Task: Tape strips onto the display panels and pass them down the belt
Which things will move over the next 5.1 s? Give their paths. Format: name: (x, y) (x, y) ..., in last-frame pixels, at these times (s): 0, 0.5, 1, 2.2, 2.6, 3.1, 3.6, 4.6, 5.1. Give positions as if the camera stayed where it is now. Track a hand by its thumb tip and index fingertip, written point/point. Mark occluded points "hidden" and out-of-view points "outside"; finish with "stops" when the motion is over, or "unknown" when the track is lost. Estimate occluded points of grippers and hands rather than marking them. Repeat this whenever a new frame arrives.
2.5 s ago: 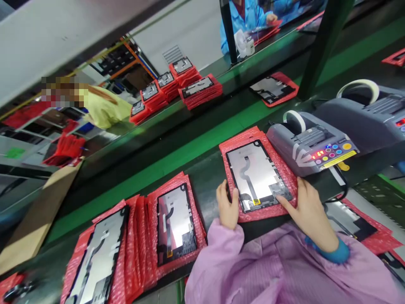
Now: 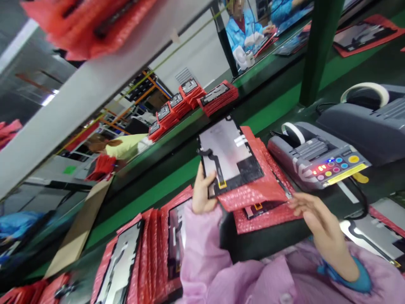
display panel on red bubble wrap: (231, 157) (246, 195) (241, 193) (247, 190) stops
white tape strip: (347, 193) (347, 193) (347, 193) (347, 193) (358, 201) (232, 191) hidden (233, 185) hidden
left hand: (217, 167)/(208, 155) (236, 202)/(228, 191) (235, 191)/(232, 183) (236, 189)/(239, 181) (237, 191)/(238, 181) (240, 195)/(239, 183) (244, 198)/(240, 188) (240, 190)/(218, 171) (235, 192)/(241, 183)
right hand: (300, 208)/(292, 198) (273, 205)/(276, 188) (252, 203)/(250, 192) (344, 199)/(351, 192) (334, 205)/(339, 205) (221, 182)/(231, 178) unknown

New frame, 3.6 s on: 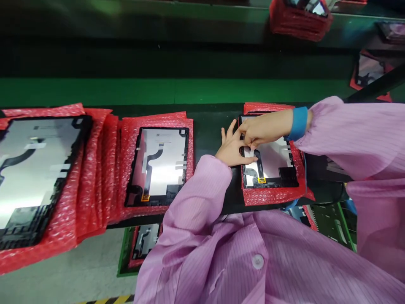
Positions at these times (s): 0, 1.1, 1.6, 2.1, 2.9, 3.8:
white tape strip: hidden hidden (364, 194) outside (260, 133) (258, 138)
left hand: (255, 160)/(253, 149) (257, 151)/(243, 117) (254, 150)/(261, 145) stops

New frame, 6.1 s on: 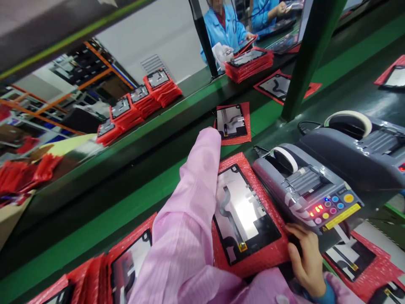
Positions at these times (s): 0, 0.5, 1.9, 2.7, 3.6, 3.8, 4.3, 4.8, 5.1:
display panel on red bubble wrap: (225, 124) (213, 121) (237, 219) stops
white tape strip: (342, 234) (342, 234) (341, 287) (224, 221) (223, 222) (222, 223) (221, 226) (217, 224) (220, 218)
right hand: (290, 243)/(286, 230) (296, 248)/(290, 240) outside/(330, 289) (218, 222)/(224, 216) (215, 218)/(221, 210) (212, 215)/(221, 209) (211, 228)/(219, 209) (206, 219)/(218, 205) (208, 206)/(219, 195)

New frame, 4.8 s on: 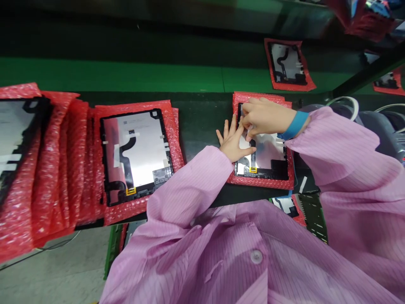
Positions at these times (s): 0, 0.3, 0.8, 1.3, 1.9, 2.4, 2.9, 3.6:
white tape strip: (244, 139) (246, 137) (252, 134) stops
white tape strip: hidden hidden hidden (382, 172) (264, 123) (262, 124) stops
left hand: (253, 150)/(247, 117) (252, 149)/(245, 115) (254, 160)/(253, 152) (257, 152)/(261, 137) (259, 147)/(263, 133) (258, 148)/(263, 133) (258, 145)/(263, 134) (237, 145)/(238, 136)
right hand: (234, 130)/(248, 127) (237, 123)/(253, 119) (368, 163)/(356, 156) (388, 168)/(381, 176) (269, 120)/(268, 126) (266, 123)/(263, 129) (275, 119)/(282, 123) (276, 159)/(282, 150)

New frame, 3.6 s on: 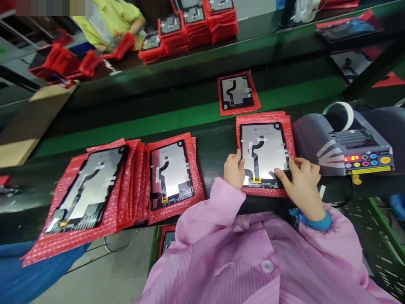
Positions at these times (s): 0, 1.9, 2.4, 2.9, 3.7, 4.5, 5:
display panel on red bubble wrap: (238, 92) hidden (249, 90) (267, 145) (274, 150) (275, 157) (275, 157)
display panel on red bubble wrap: (356, 66) (356, 66) (356, 66) (356, 66) (356, 66) (349, 56) (343, 46)
right hand: (276, 169)/(286, 159) (279, 184)/(294, 161) (275, 191)/(296, 167) (308, 186)/(298, 165) (297, 183)/(309, 169) (309, 189)/(311, 185) (326, 188)/(334, 176)

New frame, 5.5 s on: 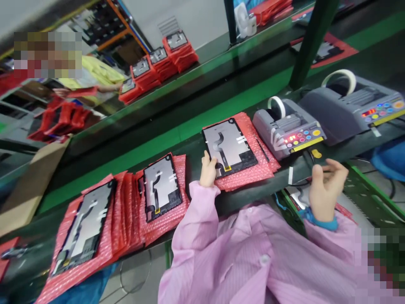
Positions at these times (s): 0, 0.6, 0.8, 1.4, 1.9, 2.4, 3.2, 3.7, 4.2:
left hand: (217, 156)/(211, 149) (220, 157)/(215, 150) (219, 157)/(214, 151) (220, 157)/(215, 151) (220, 157)/(215, 151) (220, 158)/(214, 151) (223, 161)/(216, 155) (219, 153)/(219, 131) (226, 2)/(227, 4)
right hand: (311, 166)/(317, 161) (293, 180)/(298, 173) (296, 175)/(296, 167) (323, 148)/(312, 131) (331, 166)/(337, 151) (314, 163)/(309, 165) (339, 177)/(341, 167) unknown

